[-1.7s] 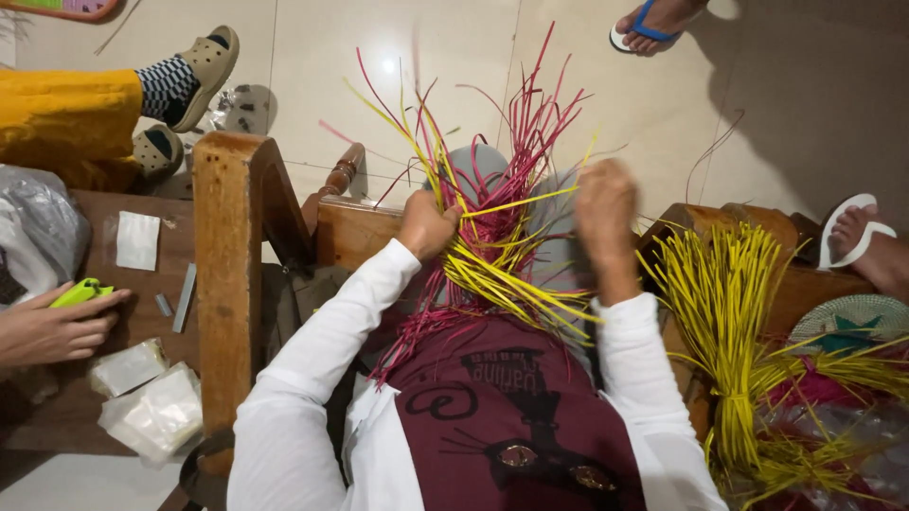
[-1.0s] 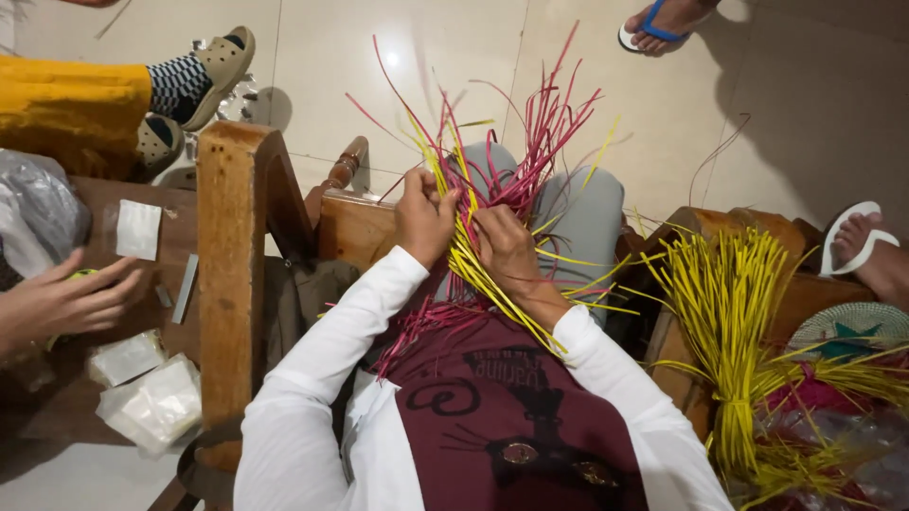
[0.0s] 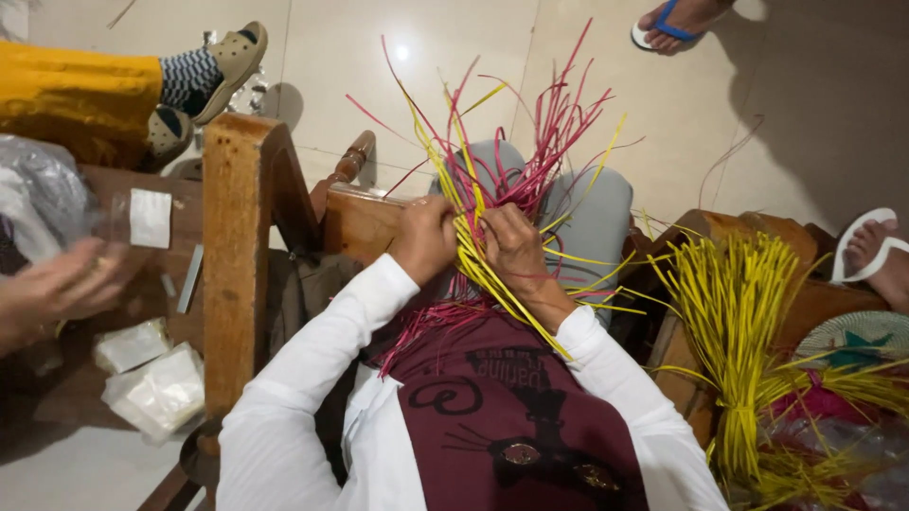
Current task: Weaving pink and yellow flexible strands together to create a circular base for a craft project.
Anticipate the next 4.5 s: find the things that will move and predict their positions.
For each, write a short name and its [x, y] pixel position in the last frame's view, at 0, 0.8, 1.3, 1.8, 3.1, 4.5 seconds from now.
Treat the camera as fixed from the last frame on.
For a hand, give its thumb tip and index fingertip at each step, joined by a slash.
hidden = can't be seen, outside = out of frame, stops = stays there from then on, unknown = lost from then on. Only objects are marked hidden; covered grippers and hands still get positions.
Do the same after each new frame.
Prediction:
left hand: [454, 216]/[452, 212] [481, 198]/[476, 205] [480, 201]/[478, 209] [482, 208]/[478, 210] [476, 215]/[471, 204] [478, 208]/[476, 215]
right hand: [482, 220]/[480, 219] [486, 219]/[483, 215] [484, 216]/[484, 213] [483, 217]/[483, 216] [480, 212]/[481, 215] [469, 234]/[468, 230]

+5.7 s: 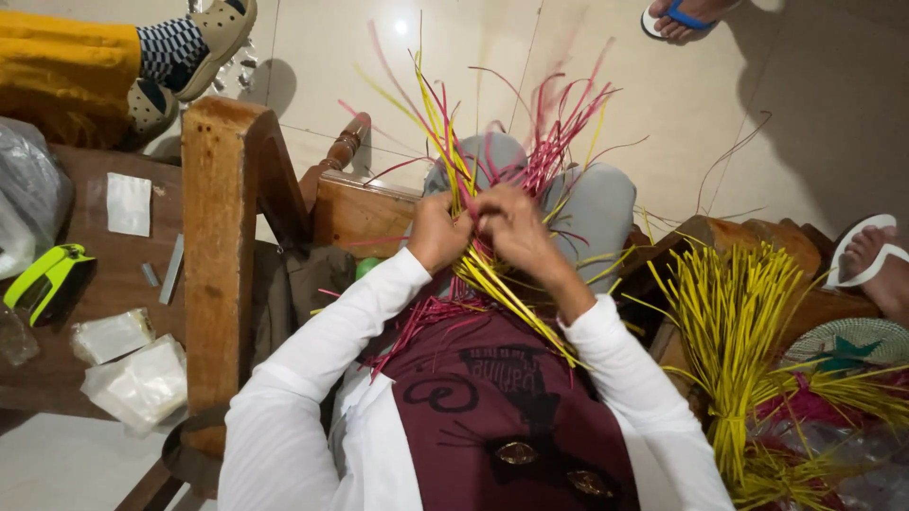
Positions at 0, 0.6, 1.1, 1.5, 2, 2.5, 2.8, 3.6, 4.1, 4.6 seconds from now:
left hand: [471, 206]/[471, 208] [469, 201]/[469, 205] [475, 201]/[472, 207] [480, 210]/[469, 212] [449, 158]/[444, 158] [473, 208]/[471, 207] [478, 200]/[482, 201] [475, 202]/[474, 214] [471, 202]/[476, 209] [475, 212]/[479, 215]
right hand: [484, 217]/[473, 214] [488, 235]/[487, 232] [487, 240]/[490, 244] [481, 243]/[487, 247] [464, 250]/[479, 240] [474, 223]/[480, 213] [485, 218]/[484, 204] [495, 226]/[490, 208] [479, 229]/[481, 209] [475, 201]/[475, 196]

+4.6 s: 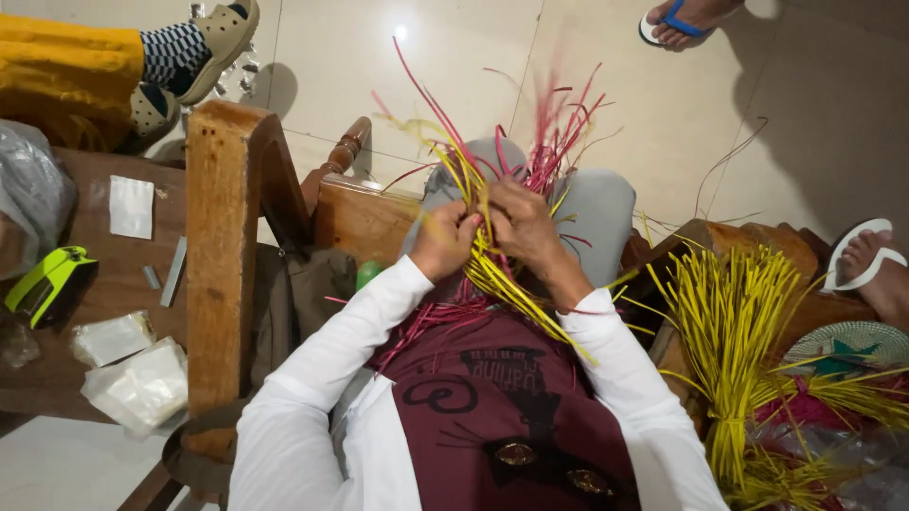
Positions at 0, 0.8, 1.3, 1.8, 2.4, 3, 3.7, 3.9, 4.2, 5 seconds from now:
left hand: [475, 215]/[479, 218] [479, 210]/[482, 216] [486, 206]/[479, 211] [451, 171]/[448, 173] [455, 216]/[462, 218] [456, 225]/[462, 222] [467, 212]/[470, 211] [461, 213]/[464, 214] [469, 222]/[470, 220] [471, 220]/[474, 221]
right hand: [476, 205]/[475, 199] [494, 205]/[490, 205] [477, 248]/[480, 245] [476, 251]/[479, 244] [475, 232]/[476, 217] [458, 217]/[458, 215] [469, 214]/[470, 211] [477, 226]/[471, 229] [474, 205]/[464, 204] [474, 202]/[473, 204]

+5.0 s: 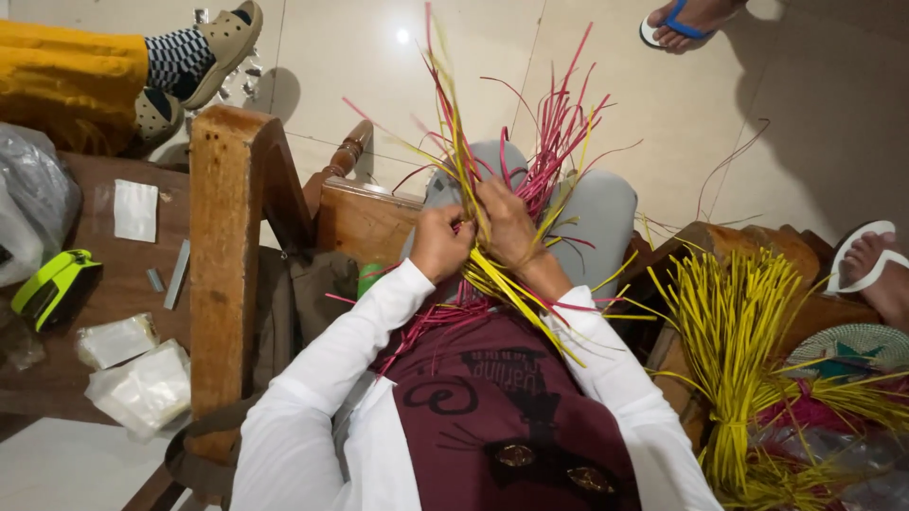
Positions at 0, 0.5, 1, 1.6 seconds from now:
left hand: [472, 221]/[475, 222] [469, 212]/[469, 220] [493, 210]/[473, 214] [429, 135]/[409, 130]
right hand: [475, 204]/[474, 206] [486, 220]/[485, 221] [467, 282]/[483, 267] [469, 285]/[482, 271]

